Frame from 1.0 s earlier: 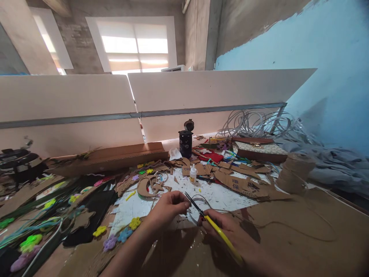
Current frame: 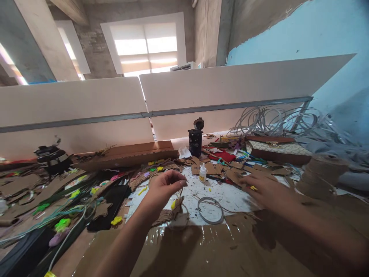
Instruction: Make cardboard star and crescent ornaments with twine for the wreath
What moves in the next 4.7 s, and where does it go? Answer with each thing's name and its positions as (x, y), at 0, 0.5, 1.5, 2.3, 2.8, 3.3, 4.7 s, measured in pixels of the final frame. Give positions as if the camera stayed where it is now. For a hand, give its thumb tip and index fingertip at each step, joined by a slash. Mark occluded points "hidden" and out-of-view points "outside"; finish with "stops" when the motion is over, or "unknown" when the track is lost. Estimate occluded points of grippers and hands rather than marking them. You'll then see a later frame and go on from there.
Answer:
yellow-handled scissors: (249, 202) (262, 195) stops
cardboard crescent: (161, 218) hidden hidden hidden (163, 214) (166, 184) (194, 172)
cardboard star: (178, 206) (198, 208) (195, 218) (188, 210) (196, 206) (202, 202) (218, 189)
short piece of twine: (182, 191) (202, 189) (184, 194) (178, 194) (189, 188) (194, 185) (203, 162)
left hand: (190, 182)/(185, 182) (209, 174)/(199, 176) (182, 180)/(176, 183) (170, 199)/(170, 199) (159, 215)/(157, 213) (164, 178)/(162, 183) (192, 173)/(194, 175)

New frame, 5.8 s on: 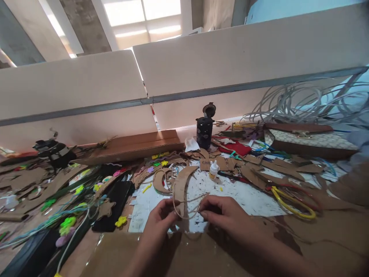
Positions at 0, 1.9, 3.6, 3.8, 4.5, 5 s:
cardboard crescent: (181, 191) (174, 180) hidden (180, 184) (168, 184) (165, 185)
short piece of twine: (189, 202) (168, 187) hidden (174, 198) (166, 197) (166, 197)
left hand: (182, 209)/(179, 204) (176, 201)/(171, 197) unknown
right hand: (201, 213)/(200, 216) (233, 227)/(221, 218) (238, 179)/(234, 175) (214, 192)/(214, 195) unknown

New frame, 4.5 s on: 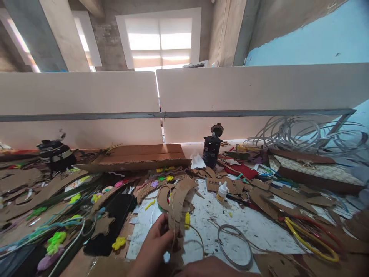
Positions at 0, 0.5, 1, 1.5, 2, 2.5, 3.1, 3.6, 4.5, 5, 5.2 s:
cardboard crescent: (177, 202) (174, 202) (174, 199) (186, 207) (176, 195) (181, 205) (184, 207) (185, 208) stops
short piece of twine: (174, 217) (174, 217) (178, 217) (183, 222) (173, 209) (180, 216) (184, 219) (184, 222) (184, 224) stops
small white glue bottle: (222, 192) (222, 192) (222, 192) (222, 192) (222, 192) (223, 191) (221, 209) (214, 223) (211, 214) (211, 216) (209, 219)
left hand: (181, 233)/(180, 221) (181, 226)/(177, 212) (181, 229)/(179, 210) (184, 248)/(187, 222) (181, 218)/(179, 211) (185, 232)/(183, 221) (190, 236)/(187, 224) (192, 239)/(190, 228) (193, 244)/(191, 229) stops

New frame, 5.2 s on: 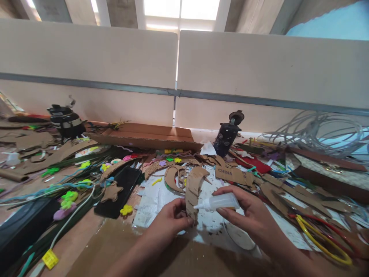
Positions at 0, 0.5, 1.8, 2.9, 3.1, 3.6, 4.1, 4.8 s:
small white glue bottle: (220, 202) (217, 204) (214, 206) (213, 207) stops
right hand: (217, 207)/(215, 199) (214, 207)/(213, 200) (212, 208)/(213, 204) (210, 209)/(211, 207) stops

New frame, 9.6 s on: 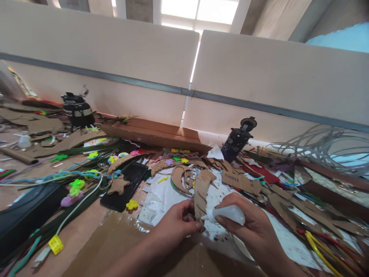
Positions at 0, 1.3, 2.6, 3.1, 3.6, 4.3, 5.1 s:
small white glue bottle: (226, 215) (228, 212) (227, 215) (228, 215) (226, 216) (229, 212) (265, 205)
left hand: (209, 231)/(206, 214) (211, 228)/(206, 214) (208, 230)/(206, 216) (210, 226)/(207, 212) (211, 228)/(207, 215) (209, 224)/(205, 211) (205, 221)/(201, 209)
right hand: (217, 215)/(218, 217) (220, 213)/(222, 215) (217, 215)/(220, 219) (218, 215)/(221, 218) (217, 217)/(218, 219) (221, 213)/(222, 213) (275, 208)/(265, 200)

